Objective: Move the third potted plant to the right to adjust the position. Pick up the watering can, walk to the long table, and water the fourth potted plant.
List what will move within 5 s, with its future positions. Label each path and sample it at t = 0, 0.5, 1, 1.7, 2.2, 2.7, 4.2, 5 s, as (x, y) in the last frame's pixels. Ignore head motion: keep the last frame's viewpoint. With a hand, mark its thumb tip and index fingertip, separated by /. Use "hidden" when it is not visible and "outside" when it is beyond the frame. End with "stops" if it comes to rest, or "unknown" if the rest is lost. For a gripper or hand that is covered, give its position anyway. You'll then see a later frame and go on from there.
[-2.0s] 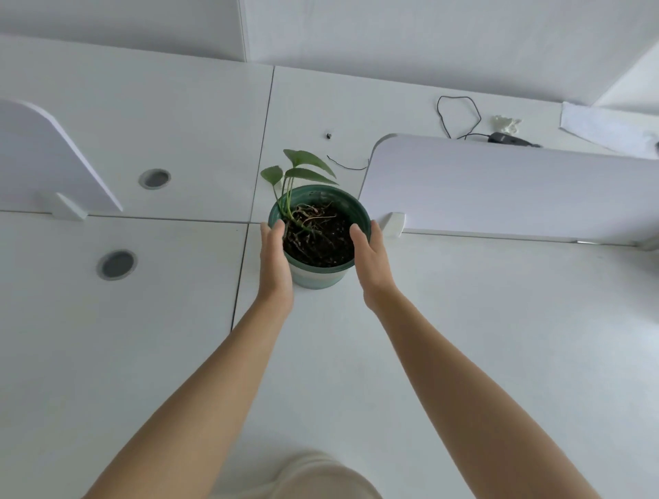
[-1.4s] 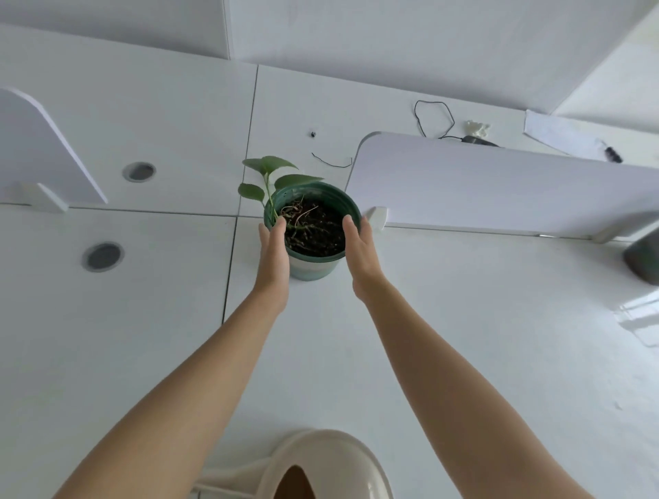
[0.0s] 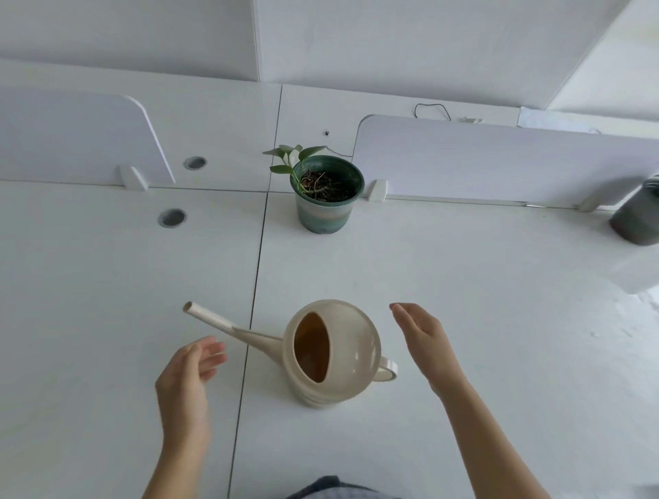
cream watering can: (329, 352) (327, 349) (325, 354) outside outside outside outside outside
left hand: (199, 347)/(218, 340) (225, 321)/(231, 315) (210, 358)/(222, 351) outside unknown
right hand: (393, 306)/(383, 304) (368, 349)/(372, 371) (365, 335)/(364, 363) (271, 459)/outside outside outside outside outside

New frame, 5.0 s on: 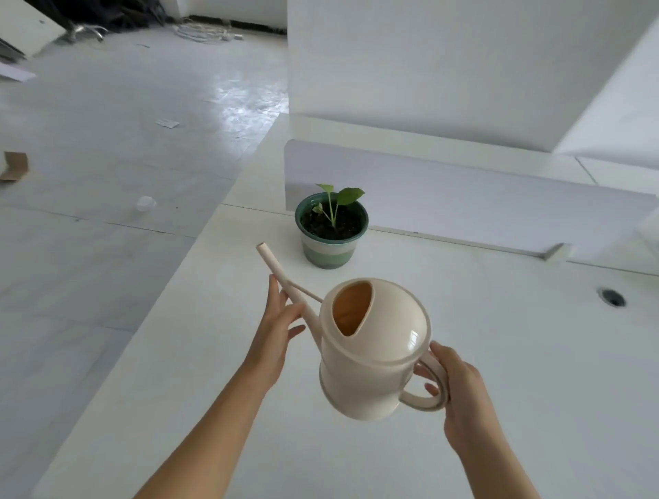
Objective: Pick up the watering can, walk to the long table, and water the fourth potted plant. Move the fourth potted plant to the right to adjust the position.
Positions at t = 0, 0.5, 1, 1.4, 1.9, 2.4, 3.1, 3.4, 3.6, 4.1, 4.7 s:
cream watering can: (372, 347) (394, 324) (411, 319) (408, 316) (382, 302) (408, 348) (370, 383) (347, 376) (336, 374) (341, 378) (341, 378)
left hand: (307, 296)/(276, 263) (339, 246)/(338, 240) (353, 239)/(364, 246) (350, 236)/(356, 241) (324, 227)/(339, 231) (335, 262)/(344, 263) (277, 315)/(289, 314) (249, 324)/(263, 315) (236, 329)/(251, 318) (266, 271)/(258, 259) (302, 215)/(293, 210)
right hand: (424, 349)/(415, 363) (419, 324)/(411, 328) (428, 309)/(421, 330) (424, 303)/(418, 334) (396, 288)/(396, 319) (437, 356)/(421, 365) (421, 403)/(414, 406) (398, 390)/(393, 392) (387, 388)/(382, 392) (391, 298)/(382, 295) (355, 229)/(363, 218)

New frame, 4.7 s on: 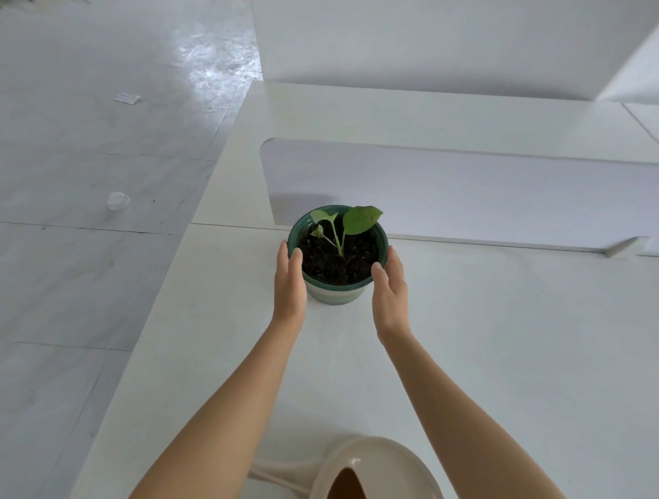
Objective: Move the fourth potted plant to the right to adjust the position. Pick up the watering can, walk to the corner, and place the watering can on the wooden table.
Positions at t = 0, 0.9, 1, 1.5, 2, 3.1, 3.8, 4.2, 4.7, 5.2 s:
cream watering can: (373, 471) (373, 471) (373, 471) (373, 471) (373, 471) outside hidden hidden hidden hidden
left hand: (297, 251)/(284, 238) (305, 252)/(290, 243) (302, 253)/(287, 244) (303, 269)/(305, 250) (227, 473)/(255, 466) outside/(286, 465) unknown
right hand: (374, 264)/(381, 242) (380, 239)/(387, 229) (387, 239)/(393, 231) (401, 262)/(413, 250) (448, 487)/(448, 446) outside unknown

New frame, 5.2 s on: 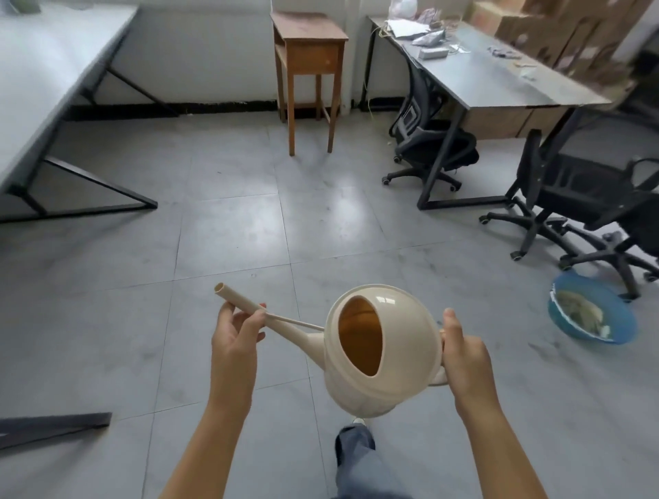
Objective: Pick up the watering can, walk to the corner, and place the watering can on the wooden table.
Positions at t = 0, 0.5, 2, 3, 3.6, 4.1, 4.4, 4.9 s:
cream watering can: (381, 348) (401, 217) (377, 68) (352, 28) (331, 17) (319, 10) (314, 6) (307, 6)
left hand: (261, 310)/(263, 293) (326, 182)/(322, 186) (343, 44)/(340, 51) (327, 10)/(326, 14) (303, 3)/(303, 3) outside outside outside
right hand: (447, 307)/(446, 359) (438, 180)/(444, 206) (392, 43)/(397, 50) (362, 12)/(367, 14) (341, 3)/(342, 1) outside/(328, 1) outside outside

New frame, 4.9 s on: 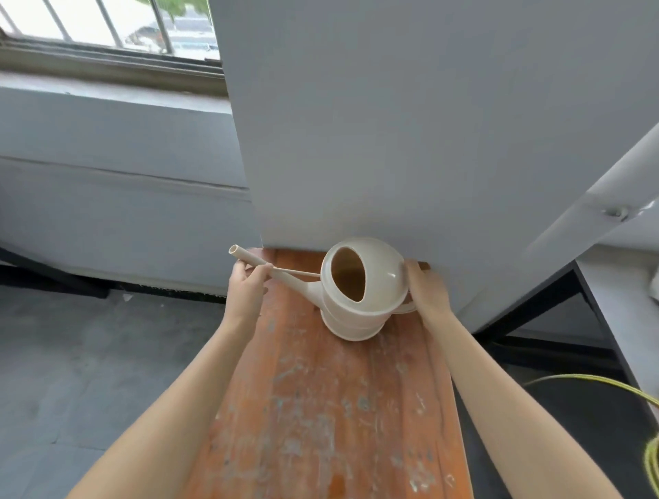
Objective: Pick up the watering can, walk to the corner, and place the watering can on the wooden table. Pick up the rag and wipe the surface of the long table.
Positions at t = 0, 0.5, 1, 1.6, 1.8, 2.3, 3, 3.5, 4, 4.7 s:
left hand: (267, 262)/(267, 258) (264, 272)/(250, 255) (240, 450)/(248, 427) outside outside unknown
right hand: (408, 260)/(397, 283) (410, 263)/(405, 277) (387, 445)/(412, 414) outside outside unknown

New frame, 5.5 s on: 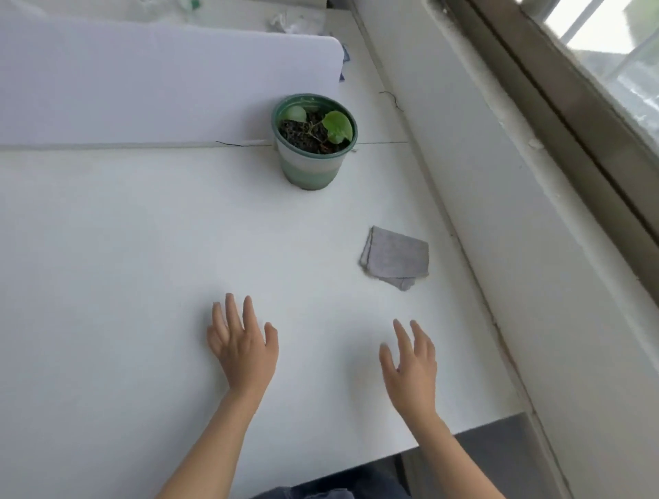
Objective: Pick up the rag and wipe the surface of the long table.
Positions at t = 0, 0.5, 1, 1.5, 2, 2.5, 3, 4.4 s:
gray rag: (395, 257) (364, 251) (248, 205) (305, 227) (352, 206) (362, 255) (363, 314) outside
left hand: (267, 327)/(253, 312) (251, 343)/(227, 331) (254, 339)/(222, 325) (256, 338)/(223, 326) (256, 338)/(224, 326) (262, 341)/(234, 338) (263, 336)/(231, 327) outside
right hand: (384, 343)/(394, 323) (338, 272)/(342, 254) (243, 227)/(230, 213) (301, 252)/(296, 245) (332, 225)/(335, 203) (342, 276)/(346, 250) (363, 373)/(354, 352) outside

